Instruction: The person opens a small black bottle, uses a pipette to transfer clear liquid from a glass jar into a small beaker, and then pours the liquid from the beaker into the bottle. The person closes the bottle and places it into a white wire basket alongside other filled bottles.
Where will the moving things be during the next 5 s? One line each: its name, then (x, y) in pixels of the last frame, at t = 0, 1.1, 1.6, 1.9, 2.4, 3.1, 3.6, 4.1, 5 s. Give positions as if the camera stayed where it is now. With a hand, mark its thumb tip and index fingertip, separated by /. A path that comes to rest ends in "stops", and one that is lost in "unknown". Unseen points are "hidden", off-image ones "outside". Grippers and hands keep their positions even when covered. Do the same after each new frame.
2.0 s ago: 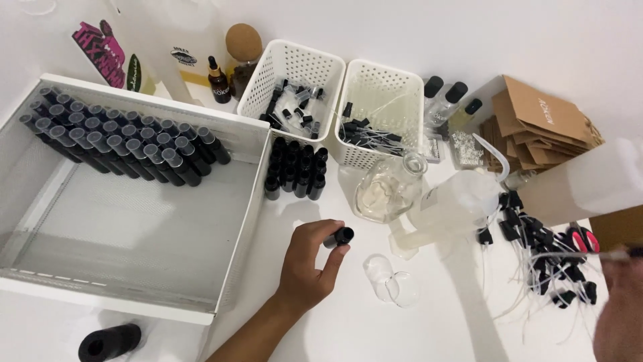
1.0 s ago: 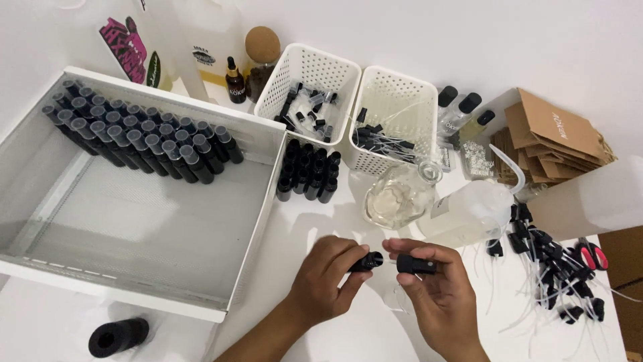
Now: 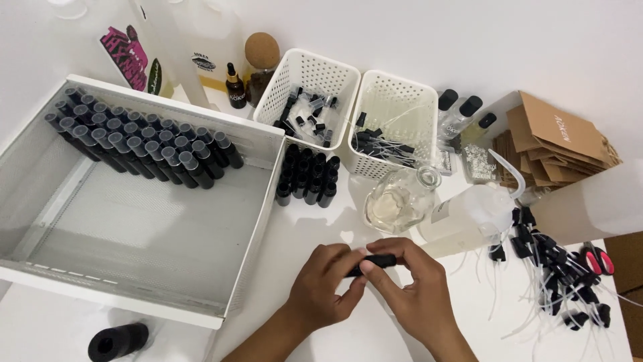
small black bottle: (357, 267) (362, 265) (362, 267) (360, 266) (361, 272) (370, 281) (387, 277) (409, 267) (404, 266)
black spray pump with dip tube: (381, 261) (380, 263) (383, 264) (383, 262) (382, 266) (376, 277) (394, 273) (416, 258) (407, 259)
left hand: (359, 275)/(361, 252) (366, 272)/(369, 253) (365, 272)/(369, 254) (368, 269)/(369, 252) (368, 275)/(360, 261) (355, 281)/(372, 267) (396, 288)/(385, 253) (306, 157)/(321, 149) (302, 103)/(304, 104)
right hand: (366, 266)/(371, 252) (385, 279)/(375, 253) (379, 280)/(375, 250) (379, 270)/(379, 259) (375, 274)/(376, 266) (372, 291)/(364, 271) (390, 286)/(384, 261) (406, 275)/(403, 249) (401, 275)/(393, 249)

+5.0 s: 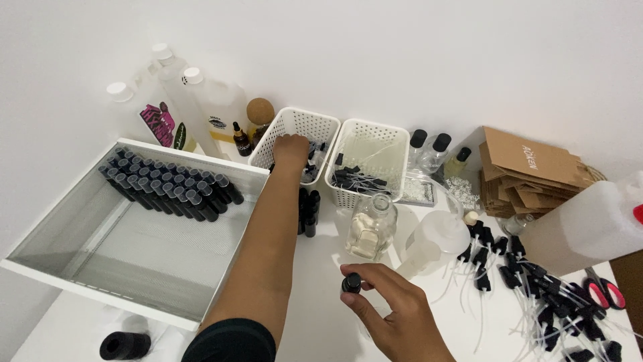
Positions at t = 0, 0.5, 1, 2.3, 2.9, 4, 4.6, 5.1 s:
small black bottle: (350, 287) (348, 287) (349, 288) (371, 313) hidden hidden (198, 213) (220, 200)
black spray pump with dip tube: (353, 281) (352, 281) (352, 281) (360, 309) hidden hidden hidden hidden
small clear plastic cap: hidden hidden hidden (350, 309) hidden hidden (176, 207) hidden
left hand: (298, 153)/(301, 153) (300, 156)/(301, 151) (295, 155)/(298, 145) (353, 317)/(353, 309) (368, 333)/(363, 321) (281, 257)/(303, 251) (170, 212)/(172, 192) (215, 192)/(216, 184)
right hand: (345, 295)/(343, 272) (344, 294)/(340, 273) (345, 298)/(341, 274) (368, 324)/(354, 323) (357, 312)/(377, 336) (416, 280)/(388, 272) (422, 283)/(400, 278) (413, 287)/(391, 282)

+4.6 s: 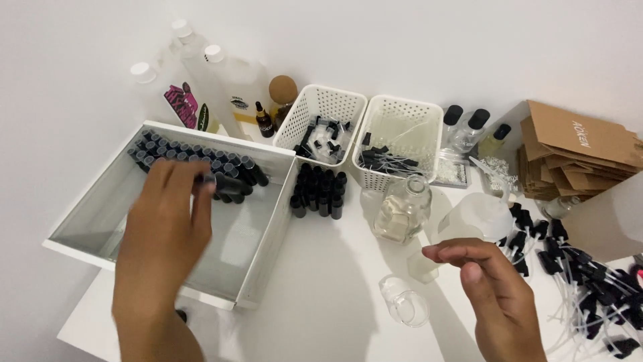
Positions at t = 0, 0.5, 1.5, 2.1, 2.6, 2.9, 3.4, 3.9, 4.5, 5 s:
small black bottle: (232, 187) (248, 176) hidden (252, 181) stops
small clear plastic cap: (210, 181) hidden hidden (242, 169) stops
translucent graduated cylinder: (427, 262) (427, 262) (427, 262) (427, 262) (395, 263) (378, 249) (380, 241) (378, 240) (376, 243) (380, 237)
round clear glass bottle: (403, 209) (403, 209) (403, 209) (403, 209) (403, 209) (403, 209) (406, 206) (413, 217) (454, 236) (459, 253)
left hand: (205, 186)/(206, 165) (242, 168)/(243, 160) (294, 207)/(296, 187) (392, 267)/(388, 254) (390, 286)/(389, 257) (375, 266)/(369, 248) (370, 266)/(364, 249) (364, 265)/(363, 249) (369, 270)/(368, 244) (365, 264)/(368, 239)
right hand: (469, 262)/(442, 256) (459, 266)/(432, 260) (473, 268)/(453, 260) (523, 260)/(530, 231) (408, 269)/(414, 244) (432, 240)/(456, 207) (396, 235)/(436, 188) (397, 241)/(438, 212) (441, 268)/(483, 205) (453, 289)/(452, 222)

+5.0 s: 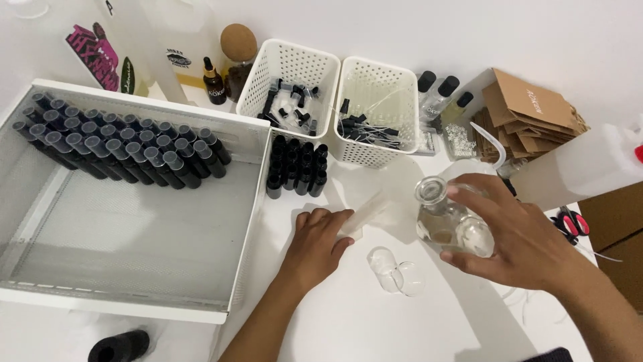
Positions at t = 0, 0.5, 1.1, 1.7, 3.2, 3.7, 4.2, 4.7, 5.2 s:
round clear glass bottle: (454, 221) (451, 214) (453, 212) (455, 210) stops
right hand: (449, 256)/(447, 192) (452, 251)/(431, 185) (456, 250)/(425, 182) (458, 249)/(423, 181) (461, 250)/(420, 179) stops

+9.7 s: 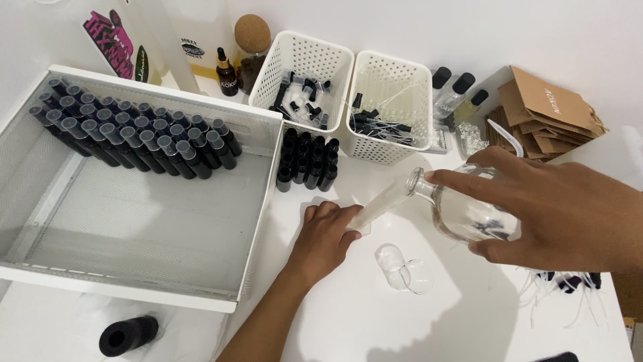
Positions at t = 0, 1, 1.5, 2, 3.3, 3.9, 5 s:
round clear glass bottle: (471, 206) (462, 209) (420, 203) (414, 182) stops
plastic squeeze bottle with curved spout: hidden hidden (488, 180) (488, 180) (501, 221) (476, 242) (491, 245)
right hand: (477, 246)/(431, 172) (467, 250)/(434, 178) (414, 237)/(433, 171) (399, 210)/(440, 154) (481, 238)/(538, 205) (466, 273)/(500, 216) (479, 273)/(516, 217)

